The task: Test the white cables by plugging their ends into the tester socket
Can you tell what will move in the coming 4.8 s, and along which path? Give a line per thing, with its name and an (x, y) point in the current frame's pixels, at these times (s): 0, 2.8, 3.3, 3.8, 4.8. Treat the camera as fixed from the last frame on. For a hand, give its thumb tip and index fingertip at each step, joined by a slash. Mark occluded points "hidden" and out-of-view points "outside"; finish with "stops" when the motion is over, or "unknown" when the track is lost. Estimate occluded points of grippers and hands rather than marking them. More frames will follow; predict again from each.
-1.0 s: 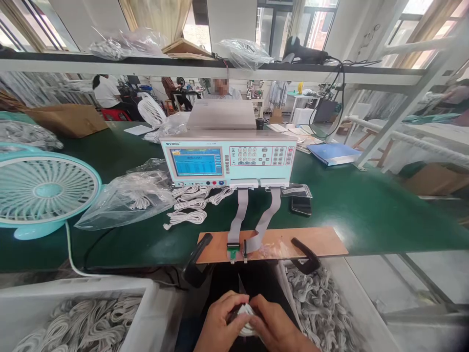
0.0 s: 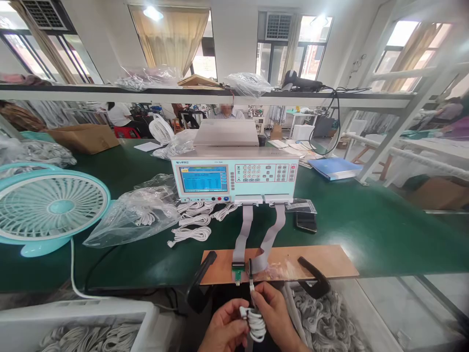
coiled white cable: (256, 325) hidden (248, 319) (247, 318) hidden

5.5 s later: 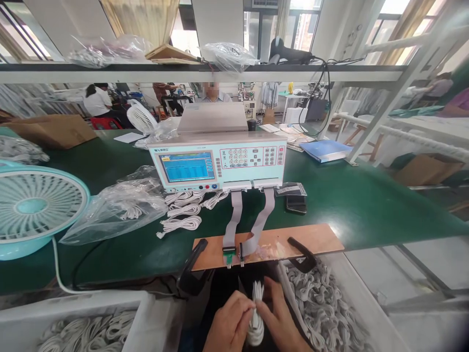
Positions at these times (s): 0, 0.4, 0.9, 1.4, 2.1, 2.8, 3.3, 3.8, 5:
coiled white cable: (256, 315) (247, 325) (244, 297) (243, 296) (241, 290) (242, 290) (242, 292) (241, 295) hidden
coiled white cable: (237, 339) (232, 337) (230, 327) (227, 318) (226, 316) (230, 309) hidden hidden (265, 325)
left hand: (251, 312)/(259, 313) (243, 293)/(247, 303) (239, 281)/(240, 279) (238, 277)/(240, 288) (231, 273)/(232, 289) (232, 270)/(235, 285) unknown
right hand: (261, 301)/(259, 287) (252, 323)/(244, 329) (242, 272)/(240, 282) (240, 271)/(239, 280) (238, 268)/(235, 275) (239, 268)/(236, 274) unknown

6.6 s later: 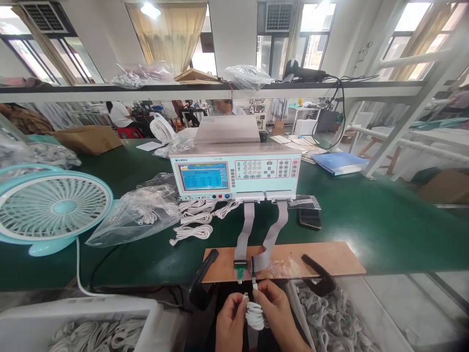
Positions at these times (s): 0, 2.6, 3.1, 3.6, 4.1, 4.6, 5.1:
coiled white cable: (255, 317) hidden hidden (249, 311) (252, 307) hidden hidden
coiled white cable: hidden hidden hidden outside (239, 342) outside outside
left hand: (248, 297)/(248, 307) outside unknown

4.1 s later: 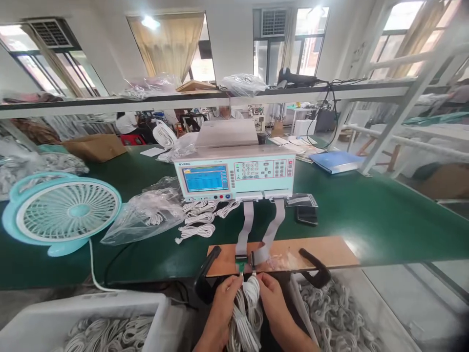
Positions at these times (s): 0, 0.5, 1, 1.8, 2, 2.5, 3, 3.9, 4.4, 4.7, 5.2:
coiled white cable: (241, 328) (256, 344) (263, 350) (257, 315) (256, 317) (259, 314) (256, 306) (249, 297) hidden hidden hidden
coiled white cable: hidden hidden hidden (208, 324) (216, 323) (234, 320) (234, 333) hidden hidden hidden (248, 337)
left hand: (244, 276)/(243, 287) (248, 293)/(252, 307) (260, 300)/(270, 323) (251, 323)/(258, 322) (253, 312)/(256, 309) (247, 308)/(248, 297) (247, 283)/(250, 297) (242, 277)/(245, 293) unknown
right hand: (251, 278)/(253, 289) (306, 327)/(295, 311) (271, 343)/(266, 348) (259, 287)/(259, 298) (256, 284)/(253, 294) (254, 282)/(253, 293) (252, 276)/(251, 289) (248, 276)/(246, 288) unknown

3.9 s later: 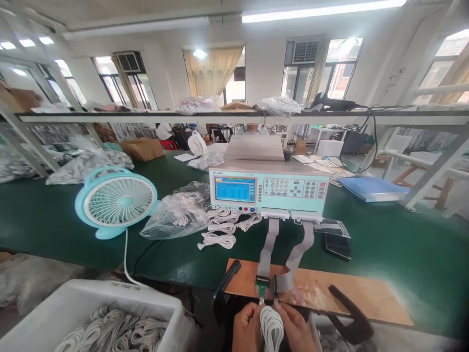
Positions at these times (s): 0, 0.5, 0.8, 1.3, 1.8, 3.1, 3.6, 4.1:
coiled white cable: hidden hidden hidden outside outside outside (281, 349) (279, 336)

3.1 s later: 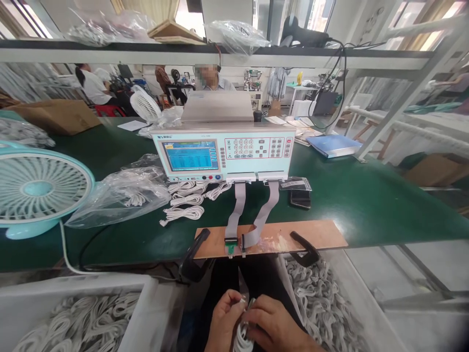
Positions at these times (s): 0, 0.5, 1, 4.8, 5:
coiled white cable: (244, 334) (247, 291) (244, 282) (264, 315) hidden
coiled white cable: hidden hidden hidden (234, 307) (234, 319)
coiled white cable: hidden hidden hidden (228, 316) (228, 329)
left hand: (246, 302)/(241, 305) (240, 272)/(239, 272) (238, 269)/(241, 281) (232, 275)/(238, 284) (232, 279)/(240, 289)
right hand: (252, 330)/(244, 327) (243, 265)/(245, 274) (241, 260)/(242, 267) (264, 288)/(270, 298) (297, 309)/(301, 310)

